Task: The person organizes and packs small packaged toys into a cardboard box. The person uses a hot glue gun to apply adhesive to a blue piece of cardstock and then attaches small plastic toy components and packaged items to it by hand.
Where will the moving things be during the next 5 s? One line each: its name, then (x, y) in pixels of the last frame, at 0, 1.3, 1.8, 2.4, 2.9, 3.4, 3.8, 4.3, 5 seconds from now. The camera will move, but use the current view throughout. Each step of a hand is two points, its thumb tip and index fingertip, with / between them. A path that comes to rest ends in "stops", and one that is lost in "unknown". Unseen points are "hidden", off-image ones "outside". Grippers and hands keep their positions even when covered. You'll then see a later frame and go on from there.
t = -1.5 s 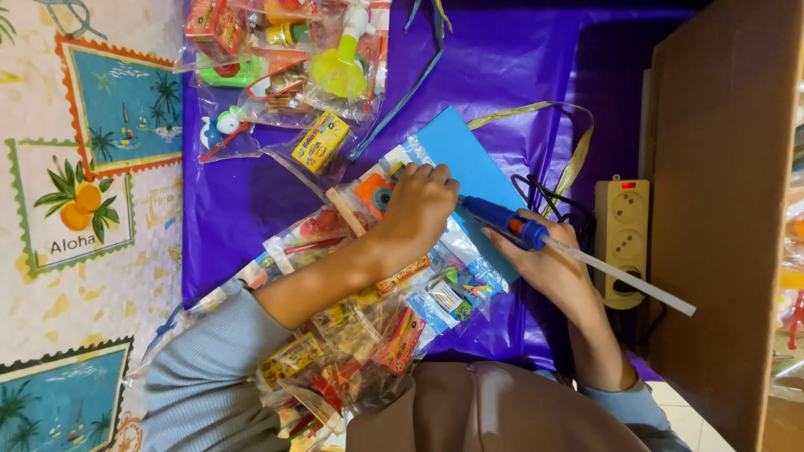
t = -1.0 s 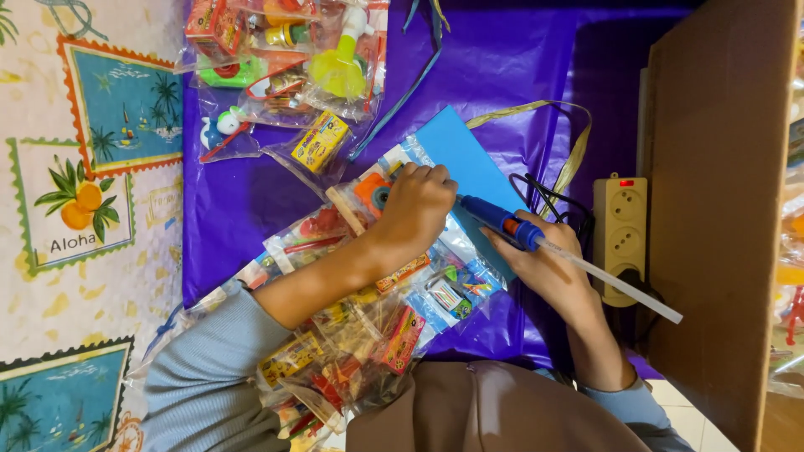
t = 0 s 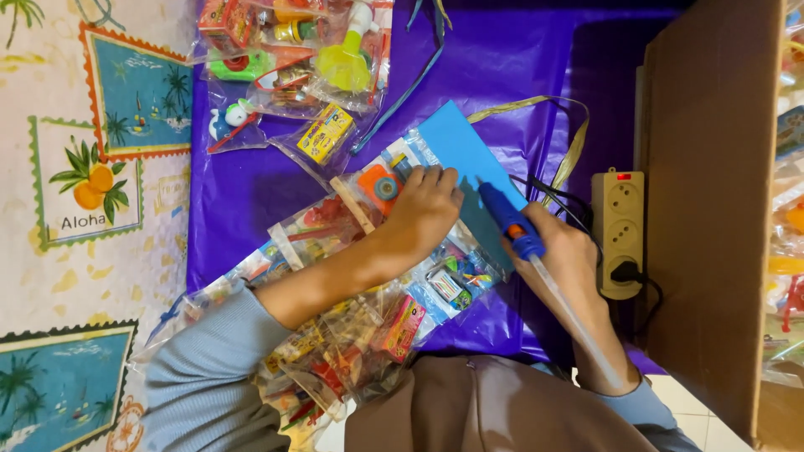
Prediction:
blue hot glue gun: (507, 220) (532, 229) (558, 253) stops
left hand: (449, 190)/(450, 195) (425, 178)/(426, 167) (431, 179)/(432, 166) (432, 192)/(433, 162) (433, 194)/(427, 167) (434, 186)/(427, 169) (422, 178)/(422, 166) (416, 289)/(405, 257) (473, 409)/(471, 370)
right hand: (512, 246)/(521, 223) (533, 277)/(523, 245) (474, 230)/(458, 193) (472, 220)/(460, 200) (471, 230)/(454, 201) (477, 225)/(454, 203) (477, 225)/(454, 209) (462, 217)/(449, 191) (480, 240)/(465, 235)

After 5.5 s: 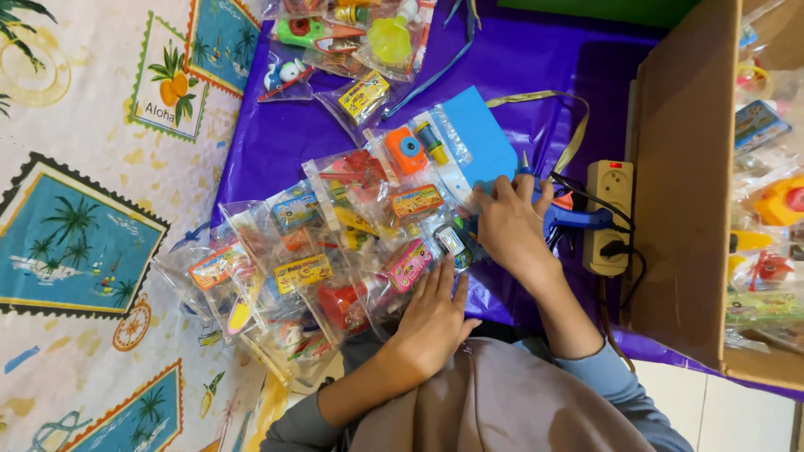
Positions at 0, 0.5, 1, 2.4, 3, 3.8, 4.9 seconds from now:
left hand: (478, 319)/(464, 272) (465, 329)/(465, 286) (480, 294)/(502, 256) (640, 231)/(744, 200) (736, 309)/(717, 262) stops
right hand: (492, 216)/(479, 199) (494, 230)/(481, 207) (548, 266)/(542, 226) (715, 259)/(690, 252) (721, 268)/(710, 256) (772, 242)/(759, 215) (708, 164)/(727, 114)

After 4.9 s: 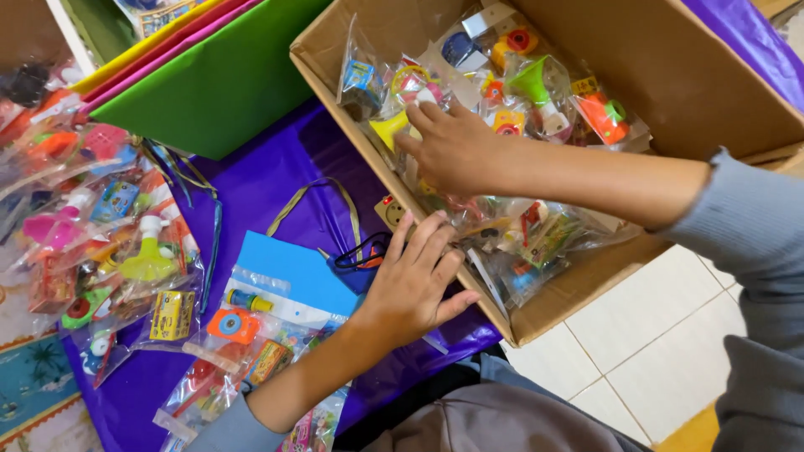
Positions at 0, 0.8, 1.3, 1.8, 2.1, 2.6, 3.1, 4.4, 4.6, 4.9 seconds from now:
bagged yellow toy trumpet: (396, 124) (476, 106) (473, 112) (447, 53) stops
bagged light blue toy box: hidden (547, 146) (507, 156) (459, 67) stops
bagged orange toy camera with green lens: (604, 118) (604, 118) (604, 118) (604, 118) (604, 118) (604, 118) (604, 118) (604, 118) (595, 108) (567, 128)
bagged green toy box: (550, 236) (550, 236) hidden hidden hidden hidden (492, 194) (459, 191) stops
right hand: (423, 173)/(400, 136) (489, 168)/(488, 157) (485, 241)/(489, 245) (484, 192)/(475, 179) (521, 256)/(517, 253) (473, 167)/(460, 159) (522, 236)/(535, 228) (557, 209)/(546, 197) (578, 155)/(579, 142) (543, 213)/(536, 196)

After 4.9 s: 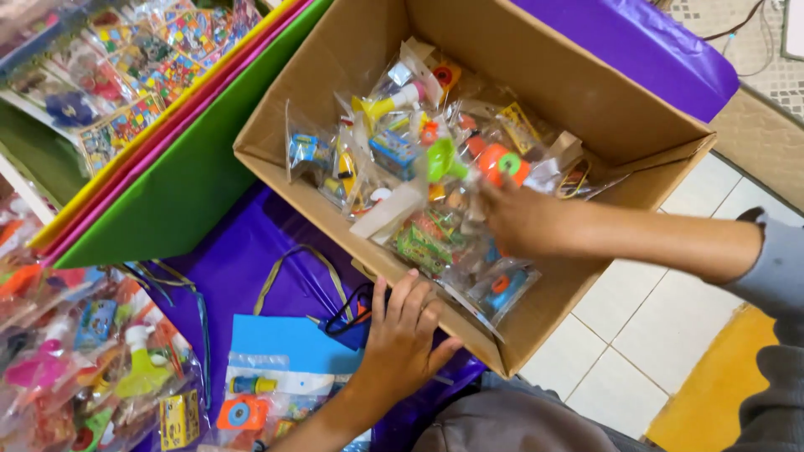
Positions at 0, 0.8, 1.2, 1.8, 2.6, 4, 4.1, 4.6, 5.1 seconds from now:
bagged yellow toy camera: (434, 178) (434, 178) (434, 178) (434, 178) (434, 178) (423, 136) stops
bagged orange toy camera with green lens: (502, 166) (425, 227) (425, 227) (424, 245) (453, 152) stops
bagged green toy trumpet: (447, 162) (461, 100) stops
bagged green toy box: (421, 249) (421, 249) hidden hidden (419, 237) (383, 181) (383, 181) (383, 181) (355, 165)
right hand: (504, 236)/(495, 218) (481, 155)/(465, 129) (501, 228)/(486, 227) (461, 288)/(411, 243) (471, 285)/(466, 280) (443, 201)/(455, 198) (455, 200)/(470, 193) (421, 253)/(406, 242) (377, 227)/(369, 223)

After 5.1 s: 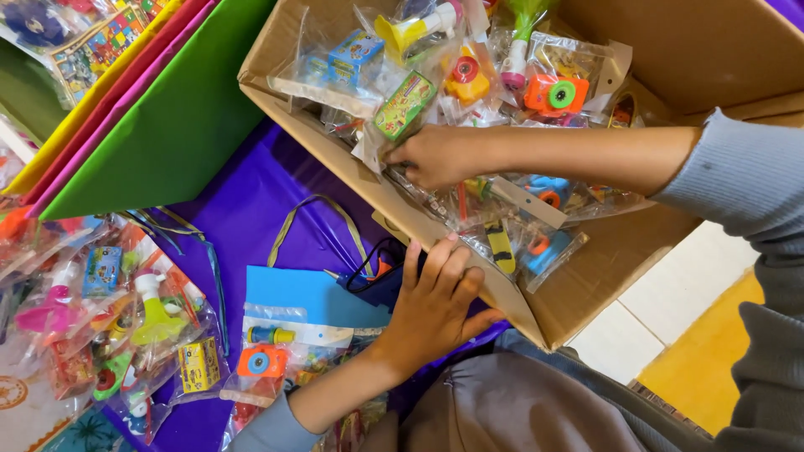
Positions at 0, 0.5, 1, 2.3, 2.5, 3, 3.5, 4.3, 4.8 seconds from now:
bagged black toy car: (622, 113) (622, 113) (622, 113) (622, 113) hidden hidden hidden (445, 215) (425, 233)
bagged yellow toy trumpet: (412, 30) (412, 30) (412, 30) (411, 43) (416, 58) (408, 83) stops
bagged light blue toy box: (356, 56) (356, 56) (356, 56) (356, 56) (399, 111) (423, 161) (423, 161) (423, 161) (409, 137)
bagged orange toy camera with green lens: (557, 94) (557, 94) (557, 94) (557, 94) (557, 94) (557, 94) (557, 94) (557, 94) (584, 77)
bagged green toy trumpet: (524, 23) (524, 23) (524, 23) (524, 23) (524, 23) (524, 23) (524, 23) (524, 23) (529, 60)
bagged green toy box: (404, 105) (471, 226) stops
left hand: (507, 318)/(475, 271) (508, 316)/(477, 271) (505, 317)/(477, 274) (502, 321)/(474, 277) (504, 319)/(476, 277) (508, 320)/(477, 279) (507, 319)/(479, 276) (433, 233)/(439, 223) (444, 247)/(424, 219)
right hand: (407, 179)/(396, 173) (433, 190)/(424, 193) (473, 159)/(471, 153) (466, 118)/(419, 115) (474, 158)/(442, 150) (546, 179)/(541, 188) (584, 157)/(543, 133) (542, 241)/(443, 194) (534, 197)/(498, 168)

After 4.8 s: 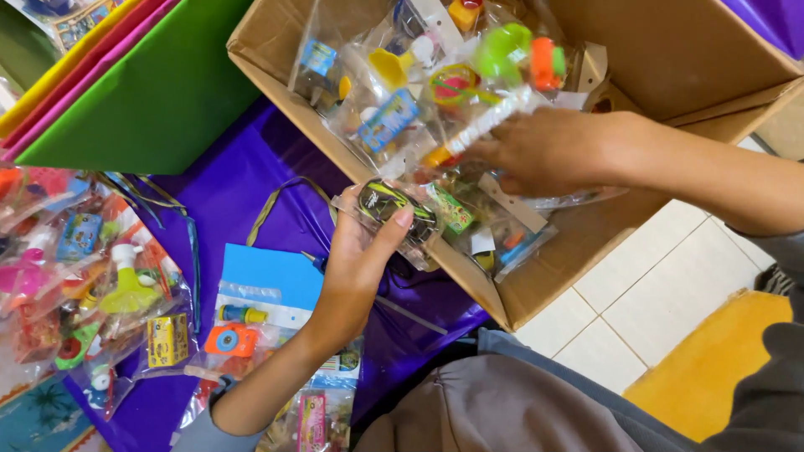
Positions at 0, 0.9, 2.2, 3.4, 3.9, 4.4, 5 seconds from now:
bagged black toy car: (396, 211) (407, 250) (278, 340) (296, 316) (295, 324) (295, 296) (277, 327)
bagged orange toy camera with green lens: (546, 63) (529, 101) hidden hidden hidden hidden hidden
bagged green toy trumpet: (504, 53) (485, 63) (485, 63) hidden hidden hidden hidden
left hand: (404, 214)/(389, 188) (395, 273)/(368, 226) (248, 426)/(228, 407) (216, 398)/(196, 358) (239, 373)/(232, 352) (191, 376)/(189, 358) (246, 363)/(236, 341)
right hand: (501, 181)/(470, 155) (475, 215)/(448, 181) (291, 374)/(280, 343) (269, 340)/(265, 332) (275, 334)/(272, 327) (274, 325)/(267, 315) (279, 348)/(269, 341)

